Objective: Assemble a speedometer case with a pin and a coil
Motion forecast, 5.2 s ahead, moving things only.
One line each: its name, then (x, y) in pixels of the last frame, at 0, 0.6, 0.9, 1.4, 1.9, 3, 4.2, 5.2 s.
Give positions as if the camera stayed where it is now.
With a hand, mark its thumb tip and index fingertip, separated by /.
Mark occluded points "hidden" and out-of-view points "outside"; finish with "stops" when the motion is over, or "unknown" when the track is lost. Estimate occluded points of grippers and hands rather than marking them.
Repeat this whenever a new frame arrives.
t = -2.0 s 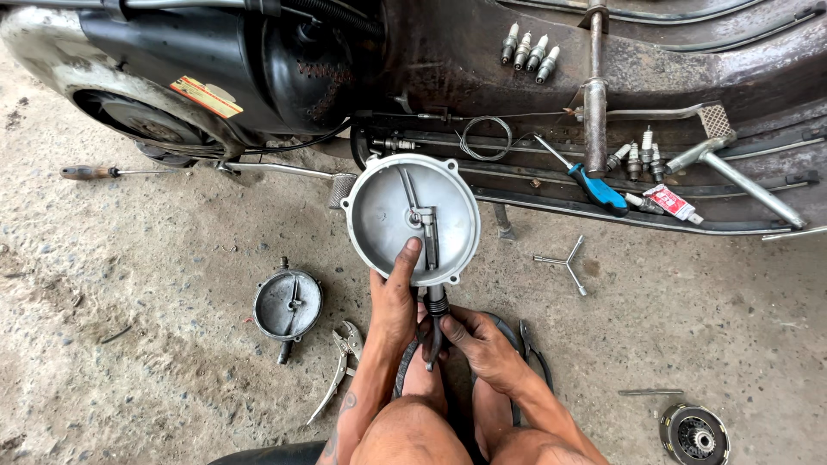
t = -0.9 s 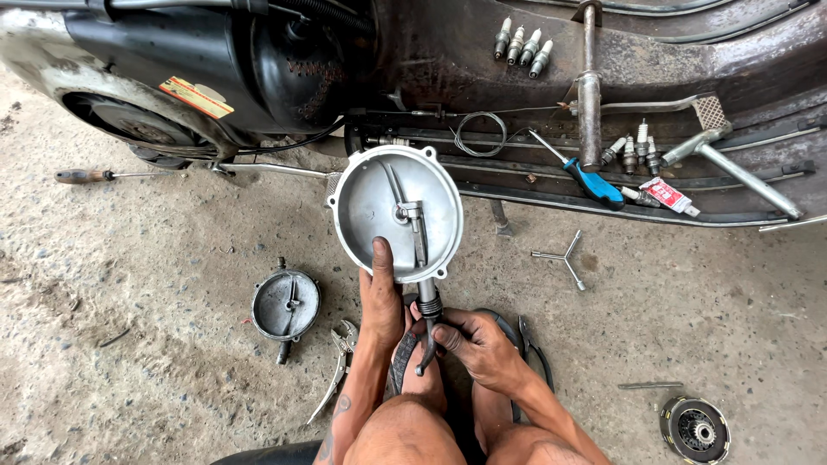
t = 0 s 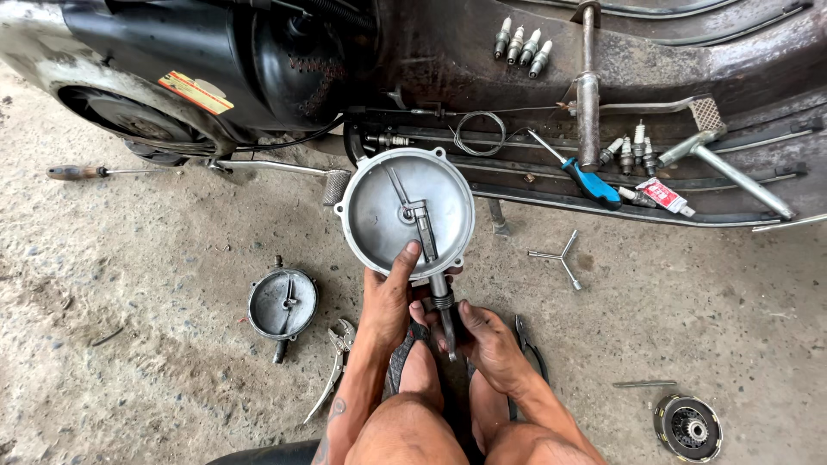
round silver metal case with spring-loaded lever: (407, 214) (416, 219) (409, 223) (410, 227) (411, 221) (410, 218) (402, 219) (399, 193)
left hand: (416, 242)/(431, 246) (424, 247)/(422, 234) (409, 244)/(423, 238) (409, 246)/(414, 234) (397, 240)/(414, 234) (414, 240)/(418, 232) (409, 239)/(414, 238) (407, 219)/(419, 224)
right hand: (461, 304)/(428, 319) (452, 313)/(428, 319) (451, 317)/(426, 319) (445, 325)/(443, 297) (445, 312)/(434, 307) (448, 308)/(435, 306) (446, 312)/(433, 312) (522, 381)/(548, 375)

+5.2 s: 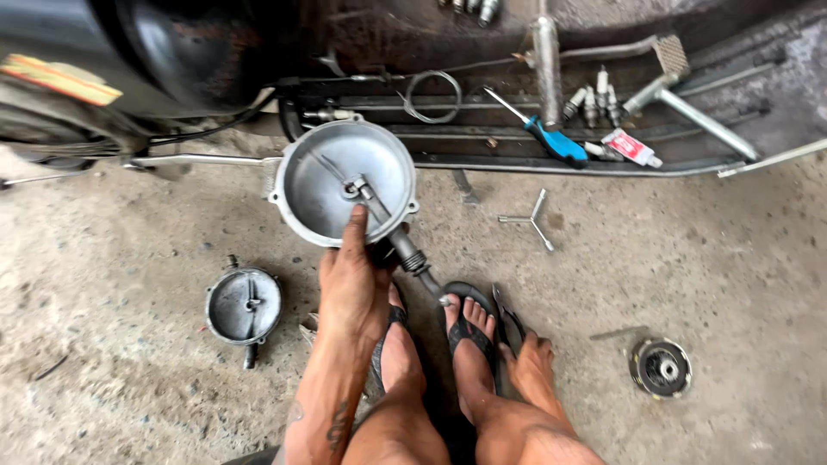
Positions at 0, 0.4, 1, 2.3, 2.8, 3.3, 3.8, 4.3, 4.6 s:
round silver metal case with spring-loaded lever: (345, 182) (344, 180) (353, 181) (357, 156) (308, 281) (340, 266) (346, 273) (342, 275) (342, 280)
black-handled combination pliers: (507, 318) (502, 325) (538, 394) hidden hidden hidden hidden hidden hidden
left hand: (357, 211)/(374, 213) (346, 208)/(369, 200) (385, 205)/(383, 193) (211, 172)/(336, 114) (228, 244)/(294, 228) (273, 235)/(319, 244) (276, 245)/(318, 231) (271, 249)/(320, 236) (269, 252)/(319, 235)
right hand: (504, 348)/(528, 338) (505, 345)/(527, 328) (468, 316)/(488, 305) (622, 225)/(638, 225) (454, 222)/(479, 216) (523, 243)/(505, 172) (657, 323)/(530, 255) (541, 322)/(459, 290) (532, 299)/(456, 298)

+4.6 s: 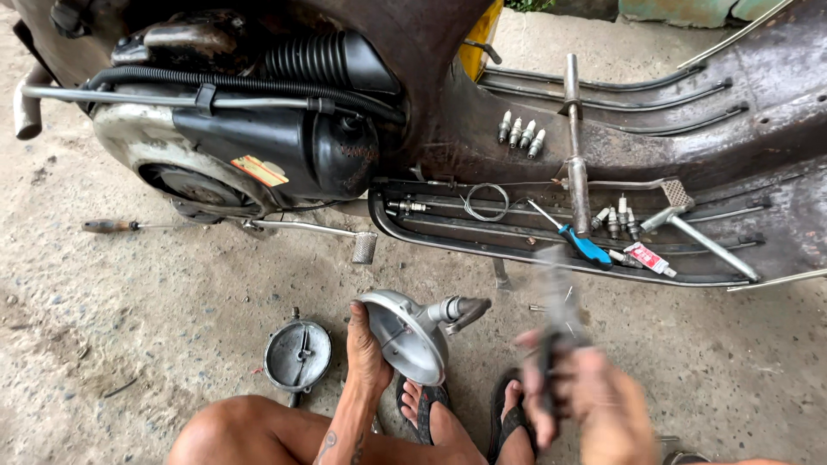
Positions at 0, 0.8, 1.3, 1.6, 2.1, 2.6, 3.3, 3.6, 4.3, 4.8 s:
round silver metal case with spring-loaded lever: (403, 337) (413, 331) (408, 327) (395, 338) (412, 339) (424, 345) (360, 360) (404, 409) (393, 340) (394, 341)
black-handled combination pliers: (561, 329) (590, 271) (600, 231) (554, 238) (563, 249) (532, 277) (581, 337) (637, 364) (554, 322) (617, 352)
left hand: (353, 305)/(389, 297) (369, 288)/(373, 322) (363, 278)/(362, 317) (339, 293)/(359, 322) (354, 295)/(381, 315) (351, 309)/(381, 287) (314, 368)/(355, 318) (342, 430)/(391, 391) (343, 312)/(384, 305) (343, 310)/(379, 304)
right hand: (571, 356)/(510, 354) (588, 292)/(550, 281) (572, 271)/(555, 254) (549, 264)/(525, 259) (563, 271)/(532, 266) (536, 271)/(511, 283) (531, 381)/(530, 346) (580, 402)/(576, 370) (547, 351)/(513, 328) (655, 388)/(552, 353)

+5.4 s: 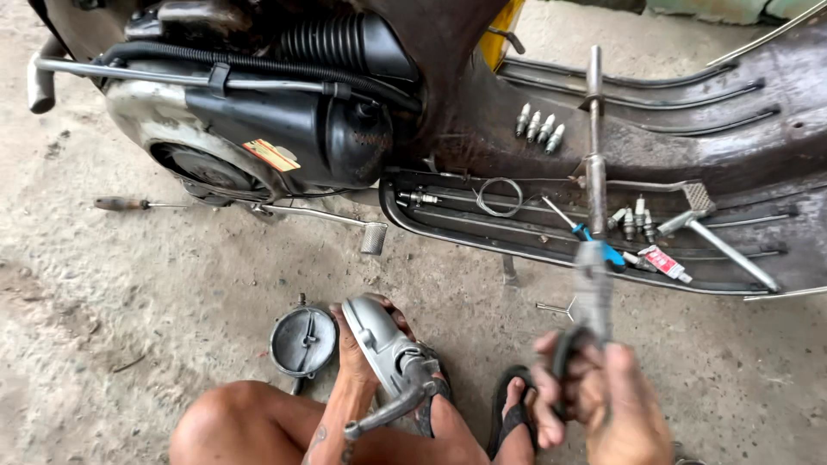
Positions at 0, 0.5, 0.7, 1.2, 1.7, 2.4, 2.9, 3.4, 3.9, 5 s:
round silver metal case with spring-loaded lever: (381, 346) (379, 338) (383, 337) (383, 340) (382, 351) (389, 348) (394, 363) (391, 357) (383, 364) (372, 284)
black-handled combination pliers: (588, 323) (678, 420) (514, 358) (568, 333) (679, 438) (601, 324) (592, 339) (567, 316) hidden hidden
left hand: (335, 309)/(388, 311) (327, 309)/(377, 298) (329, 304)/(376, 299) (330, 307)/(375, 295) (330, 325)/(378, 308) (358, 327)/(368, 311) (377, 385)/(378, 330) (370, 377)/(371, 326) (351, 341)/(366, 327) (369, 325)/(420, 302)
right hand: (607, 357)/(530, 360) (571, 423)/(574, 422) (526, 379)/(478, 402) (590, 364)/(518, 362) (512, 429)/(488, 415) (610, 378)/(545, 359) (542, 379)/(539, 365) (562, 346)/(520, 348) (468, 391)/(472, 362) (418, 388)/(433, 357)

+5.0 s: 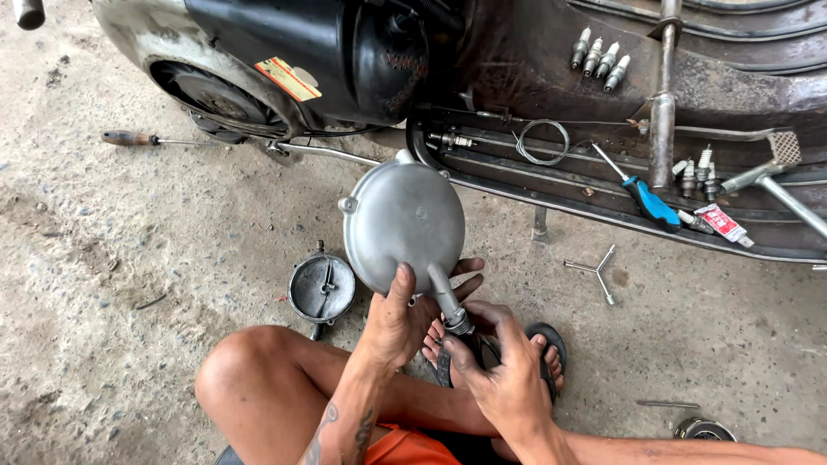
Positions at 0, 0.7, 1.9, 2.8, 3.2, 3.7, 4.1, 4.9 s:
left hand: (403, 272)/(453, 250) (406, 257)/(458, 259) (398, 250)/(436, 264) (397, 256)/(445, 281) (448, 269)/(448, 275) (452, 267)/(450, 287) (449, 266)/(447, 276) (444, 257)/(437, 272)
right hand: (450, 340)/(467, 310) (441, 334)/(438, 316) (430, 329)/(455, 303) (436, 330)/(452, 307) (446, 330)/(463, 307) (446, 321)/(459, 303) (447, 317)/(458, 309) (433, 319)/(461, 296)

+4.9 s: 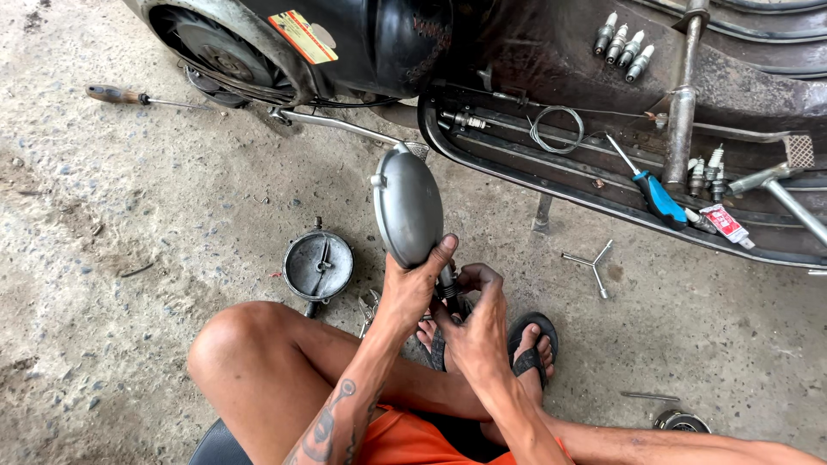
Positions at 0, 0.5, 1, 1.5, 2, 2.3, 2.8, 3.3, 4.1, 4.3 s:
round silver metal case with spring-loaded lever: (408, 208) (424, 207) (426, 207) (421, 205) (418, 207) (425, 208) (417, 208) (422, 208) stops
left hand: (454, 239)/(445, 255) (466, 260)/(463, 247) (450, 263)/(457, 248) (438, 255)/(456, 254) (449, 256)/(459, 262) (459, 258)/(464, 265) (440, 250)/(451, 245) (445, 254)/(457, 253) (477, 282)/(490, 274) (469, 260)/(483, 267)
right hand: (436, 302)/(466, 281) (434, 300)/(451, 277) (443, 320)/(465, 294) (455, 320)/(459, 292) (465, 319)/(476, 296) (466, 314)/(472, 291) (449, 321)/(457, 287) (462, 320)/(472, 293) (473, 315)/(482, 289) (466, 311)/(477, 290)

